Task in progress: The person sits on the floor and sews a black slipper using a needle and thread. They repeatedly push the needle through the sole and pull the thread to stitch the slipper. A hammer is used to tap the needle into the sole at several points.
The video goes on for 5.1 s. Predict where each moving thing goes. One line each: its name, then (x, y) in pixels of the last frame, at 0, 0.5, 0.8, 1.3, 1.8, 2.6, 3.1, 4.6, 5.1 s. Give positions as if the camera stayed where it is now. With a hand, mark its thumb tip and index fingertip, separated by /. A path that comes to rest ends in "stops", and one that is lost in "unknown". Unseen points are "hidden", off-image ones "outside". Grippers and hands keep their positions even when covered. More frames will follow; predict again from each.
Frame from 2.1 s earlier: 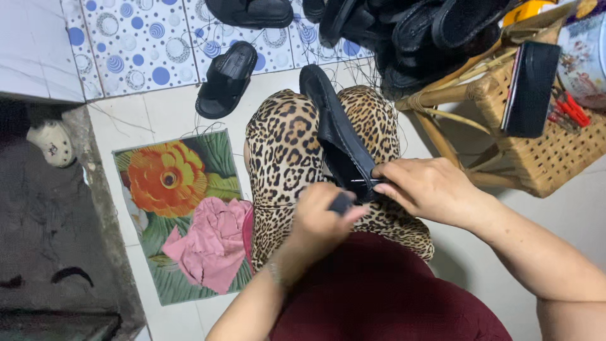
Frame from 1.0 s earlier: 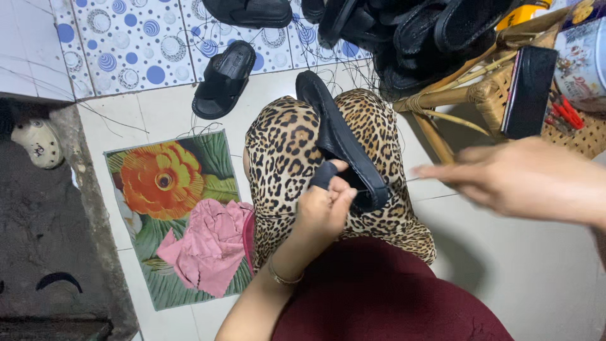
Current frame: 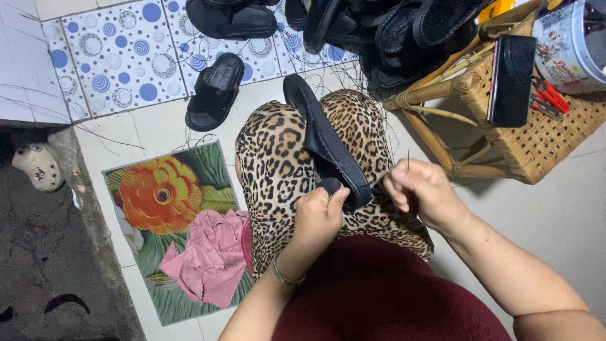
black slipper: (327, 142) (329, 146) (329, 146) (329, 146) (324, 143) (330, 147) (330, 144) (324, 125) (326, 134)
sewing awl needle: (410, 185) (385, 224) (395, 209) (410, 189) (381, 197) (406, 168) (371, 199) (379, 189) (358, 200)
left hand: (344, 197)/(334, 208) (331, 224)/(329, 234) (331, 231)/(326, 241) (286, 212)/(303, 214) (197, 184)/(218, 189) (234, 215)/(247, 220) (342, 217)/(308, 180) (375, 210)/(355, 165) (356, 238)/(351, 234)
right hand: (394, 178)/(394, 193) (374, 228)/(353, 224) (388, 187)/(384, 191) (394, 197)/(387, 178) (351, 201)/(377, 212) (396, 189)/(385, 143) (388, 212)/(361, 197) (381, 202)/(372, 189) (365, 207)/(368, 201)

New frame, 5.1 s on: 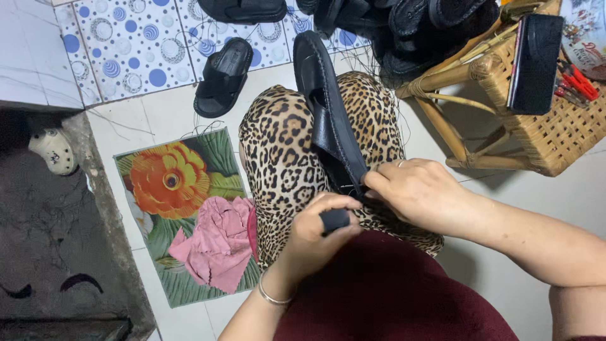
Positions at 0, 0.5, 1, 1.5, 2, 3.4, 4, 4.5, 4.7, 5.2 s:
sewing awl needle: (364, 188) (369, 186) (402, 181) (400, 196) hidden (384, 178) (396, 173) (392, 171) (371, 181) (366, 181)
left hand: (360, 226)/(355, 222) (347, 199)/(343, 174) (328, 182)/(327, 155) (329, 185)/(330, 169) (310, 198)/(305, 172) (342, 180)/(323, 206) (345, 188)/(337, 187) (204, 200)/(194, 214) (258, 184)/(238, 174) (362, 201)/(328, 162)
right hand: (370, 194)/(374, 189) (383, 194)/(374, 186) (405, 192)/(391, 177) (381, 201)/(392, 215) (348, 194)/(344, 191) (354, 173)/(376, 189) (362, 174)/(373, 180) (396, 184)/(377, 152) (387, 195)/(363, 178) (399, 192)/(362, 177)

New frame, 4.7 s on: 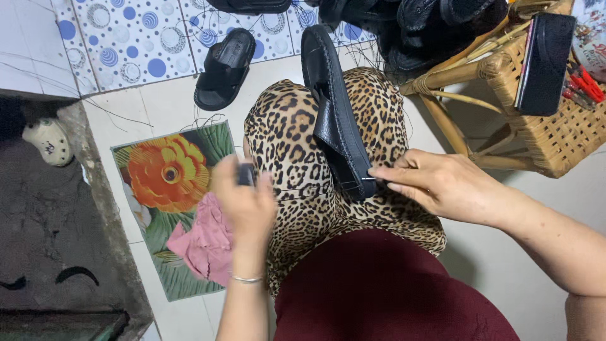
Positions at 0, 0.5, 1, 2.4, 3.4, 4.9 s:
sewing awl needle: (381, 180) (374, 179) (376, 179) (406, 175) (404, 189) (582, 102)
left hand: (264, 180)/(244, 169) (371, 200)/(336, 159) (375, 200)/(340, 157) (348, 186)/(348, 164) (341, 175)/(340, 154) (227, 191)/(227, 194)
right hand: (396, 194)/(372, 176) (408, 191)/(371, 175) (393, 187)/(376, 178) (451, 186)/(399, 174) (383, 194)/(386, 203) (567, 90)/(570, 91)

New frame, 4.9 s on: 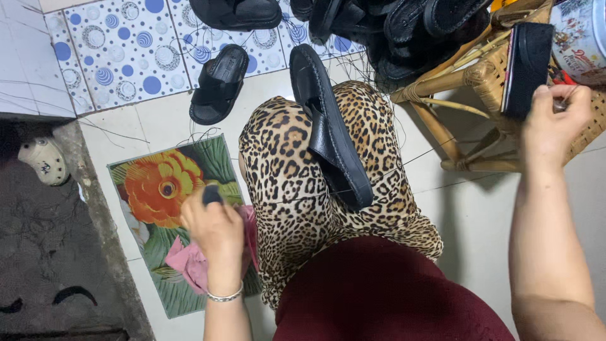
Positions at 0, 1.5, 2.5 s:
sewing awl needle: (560, 105) (395, 173) (367, 184)
left hand: (222, 205)/(222, 208) (335, 189)/(324, 198) (352, 210)/(313, 165)
right hand: (545, 94)/(548, 95) (367, 180)/(386, 184) (391, 195)/(359, 185)

